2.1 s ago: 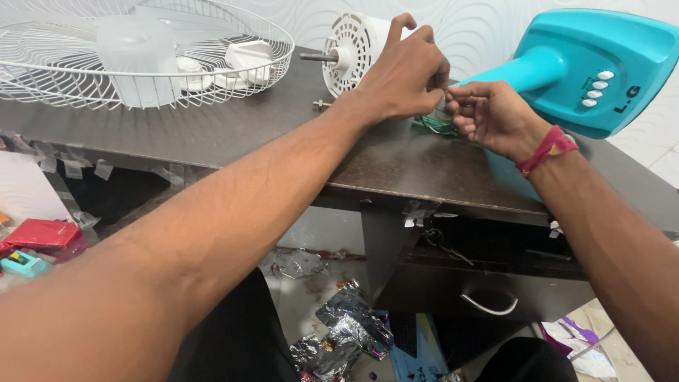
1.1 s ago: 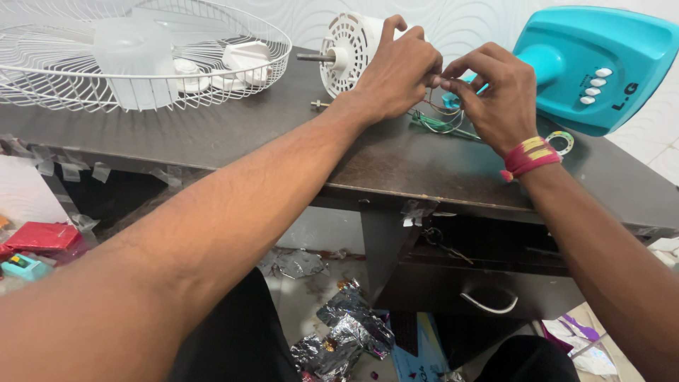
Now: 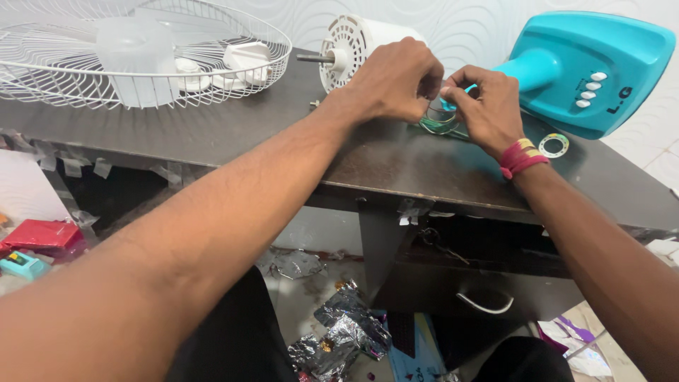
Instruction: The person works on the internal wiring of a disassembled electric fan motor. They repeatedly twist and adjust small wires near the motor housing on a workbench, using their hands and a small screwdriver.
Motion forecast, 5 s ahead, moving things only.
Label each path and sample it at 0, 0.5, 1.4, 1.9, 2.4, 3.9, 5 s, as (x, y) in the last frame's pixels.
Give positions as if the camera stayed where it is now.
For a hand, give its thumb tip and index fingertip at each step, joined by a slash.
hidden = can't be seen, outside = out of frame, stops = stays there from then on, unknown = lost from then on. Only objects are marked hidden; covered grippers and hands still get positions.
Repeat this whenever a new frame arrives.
thin fan wires: (437, 111) (429, 110) (420, 109) (415, 112) (415, 112) (435, 105) (431, 108)
left hand: (428, 101)/(421, 96) (419, 77)/(421, 67) (415, 82)/(418, 67) (416, 81)/(418, 65) (421, 79)/(415, 76) (402, 80)/(412, 66) (403, 81)/(417, 71)
right hand: (445, 89)/(447, 92) (444, 88)/(446, 92) (446, 113)/(426, 107) (439, 124)/(426, 124) (421, 131)/(420, 127) (474, 68)/(480, 60) (457, 73)/(450, 73)

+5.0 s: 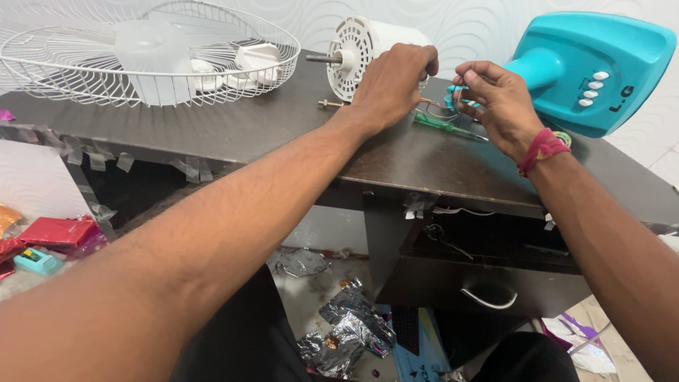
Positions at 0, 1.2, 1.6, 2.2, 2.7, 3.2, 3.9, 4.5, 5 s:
thin fan wires: (440, 108) (427, 104) (438, 105) (436, 102) (439, 101) (437, 102) (439, 109) (448, 107) (446, 102)
left hand: (412, 82)/(427, 72) (426, 67)/(425, 51) (424, 69)/(421, 53) (432, 74)/(432, 73) (436, 70)/(436, 70) (443, 76)/(440, 74) (439, 84)/(439, 85) (441, 79)/(439, 84) (441, 78)/(440, 81)
right hand: (467, 74)/(459, 73) (437, 118)/(441, 112) (457, 76)/(443, 80) (437, 87)/(435, 95) (438, 82)/(437, 90) (443, 87)/(445, 96) (438, 96)/(442, 110) (460, 82)/(466, 62) (448, 87)/(453, 73)

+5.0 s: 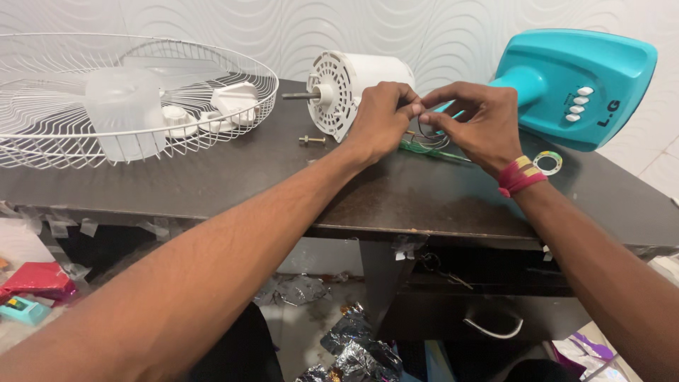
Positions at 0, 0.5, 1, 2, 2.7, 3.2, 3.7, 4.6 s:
left hand: (417, 105)/(417, 108) (421, 115)/(420, 108) (419, 120)/(418, 114) (418, 115)/(414, 112) (418, 114)/(409, 116) (416, 119)/(411, 118) (402, 121)/(410, 117) (404, 121)/(407, 120)
right hand: (424, 116)/(427, 102) (430, 108)/(432, 109) (429, 108)/(427, 120) (423, 111)/(424, 103) (423, 120)/(427, 115) (428, 110)/(425, 128) (434, 108)/(426, 124) (420, 125)/(425, 119)

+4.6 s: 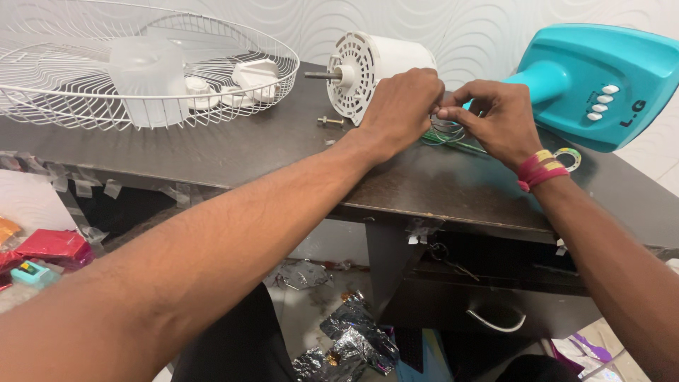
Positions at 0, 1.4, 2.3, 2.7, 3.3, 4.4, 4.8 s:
right hand: (442, 113)/(447, 107) (442, 109)/(450, 104) (452, 105)/(457, 87) (442, 108)/(450, 99) (450, 96)/(448, 119) (446, 101)/(451, 100) (448, 100)/(453, 108)

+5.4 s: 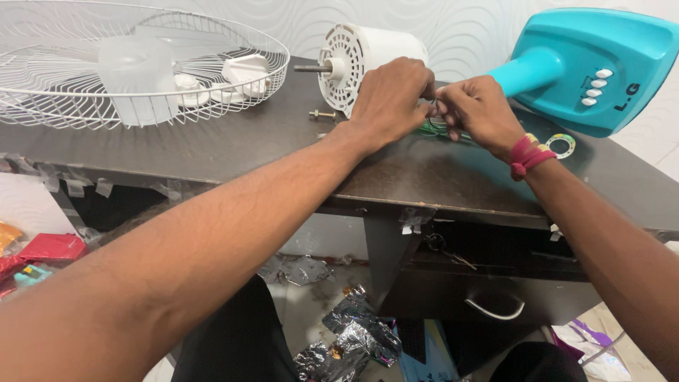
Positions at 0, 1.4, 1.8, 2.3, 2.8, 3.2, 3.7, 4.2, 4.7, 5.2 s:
left hand: (430, 109)/(422, 100) (426, 97)/(421, 96) (421, 100)/(422, 99) (417, 100)/(419, 97) (420, 98)/(418, 96) (415, 102)/(417, 99) (417, 94)/(419, 92) (423, 96)/(419, 91) stops
right hand: (441, 88)/(445, 117) (440, 94)/(443, 94) (441, 96)/(445, 105) (438, 98)/(448, 87) (439, 96)/(439, 101) (445, 85)/(440, 110) (432, 91)/(439, 85) (436, 88)/(436, 97) (442, 94)/(446, 84) (436, 89)/(441, 88)

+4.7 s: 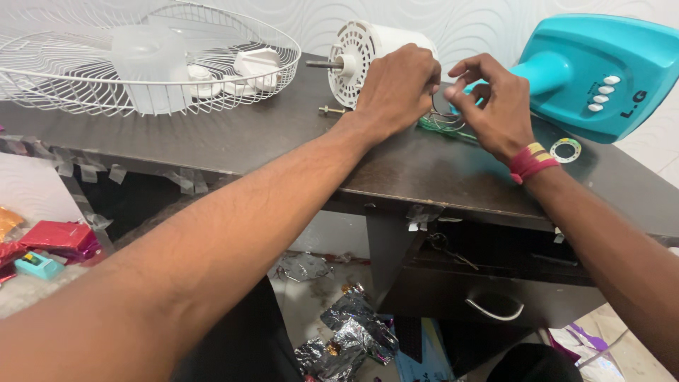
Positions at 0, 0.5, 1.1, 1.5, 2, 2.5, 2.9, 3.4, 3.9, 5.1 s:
thin fan wires: (443, 115) (441, 112) (445, 112) (445, 118) (432, 109) (436, 101) (433, 99) (433, 101) (443, 108) (437, 106)
green-handled screwdriver: (449, 131) (449, 131) (449, 131) (449, 131) (449, 131) (449, 131) (449, 131) (433, 128) (458, 136) (458, 136)
left hand: (430, 87)/(427, 88) (434, 88)/(429, 87) (428, 82)/(432, 81) (419, 92)/(426, 82) (402, 116)/(412, 112) (415, 99)/(415, 94) (422, 97)/(420, 84) (426, 85)/(423, 76) (429, 74)/(426, 69) (422, 60)/(424, 63)
right hand: (452, 90)/(456, 80) (446, 84)/(451, 83) (463, 68)/(451, 88) (481, 78)/(470, 86) (450, 124)/(425, 112) (446, 120)/(428, 95) (430, 133)/(431, 115) (443, 128)/(438, 117) (474, 81)/(474, 79) (454, 83)/(450, 85)

